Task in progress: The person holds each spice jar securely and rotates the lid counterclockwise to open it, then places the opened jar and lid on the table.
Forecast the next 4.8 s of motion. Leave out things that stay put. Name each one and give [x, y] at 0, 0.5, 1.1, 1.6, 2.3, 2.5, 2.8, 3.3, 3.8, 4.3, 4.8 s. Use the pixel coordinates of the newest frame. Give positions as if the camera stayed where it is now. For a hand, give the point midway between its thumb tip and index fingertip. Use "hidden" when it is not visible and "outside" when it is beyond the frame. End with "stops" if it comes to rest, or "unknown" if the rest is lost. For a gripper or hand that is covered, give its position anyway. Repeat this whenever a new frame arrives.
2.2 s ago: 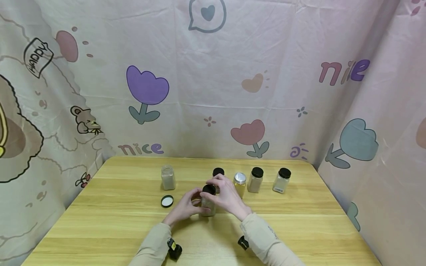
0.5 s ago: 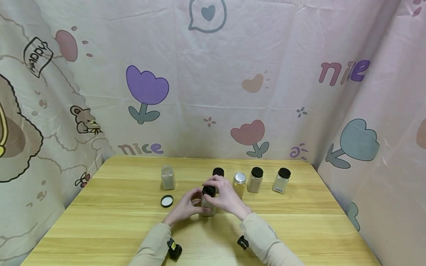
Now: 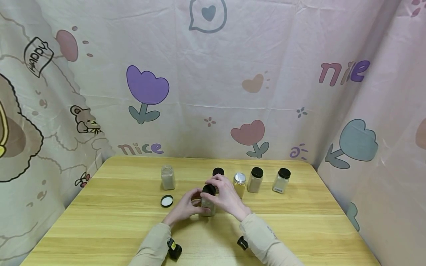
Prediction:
glass jar of gray spice: [208, 205] [208, 205] [208, 205] [208, 205] [208, 205] [208, 205] [208, 205] [208, 205] [208, 204] [203, 197] [196, 188]
left hand: [204, 205] [204, 205] [204, 205] [204, 204] [204, 205] [204, 205] [204, 205] [204, 204] [204, 205] [199, 198] [190, 189]

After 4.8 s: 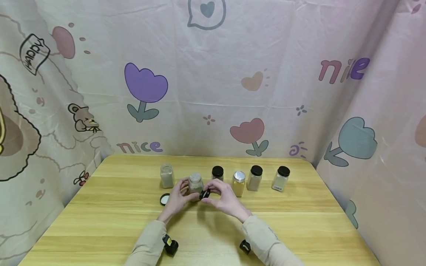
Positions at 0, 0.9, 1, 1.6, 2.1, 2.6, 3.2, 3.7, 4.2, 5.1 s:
glass jar of gray spice: [196, 186] [190, 178] stops
black jar lid: [205, 194] [199, 199] [198, 198] [197, 197] [192, 196] [189, 196] stops
left hand: [189, 187] [183, 177] [182, 177] [177, 177] [173, 179] [171, 180] [173, 181] [184, 182] [202, 182] [212, 177]
right hand: [198, 197] [192, 202] [192, 202] [190, 202] [186, 200] [183, 200] [189, 199] [206, 201] [219, 203] [224, 204]

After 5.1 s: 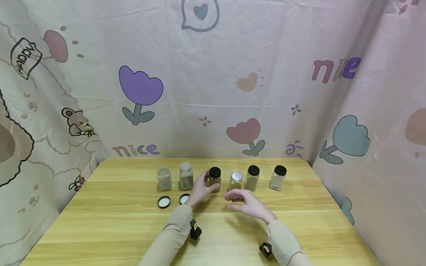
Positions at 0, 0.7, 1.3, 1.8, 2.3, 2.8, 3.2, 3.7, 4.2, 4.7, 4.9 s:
glass jar of brown spice: [214, 183] [215, 189] [214, 202] stops
black jar lid: [215, 172] [215, 178] [215, 189] stops
left hand: [210, 178] [212, 185] [211, 199] stops
right hand: [222, 204] [219, 194] [209, 192] stops

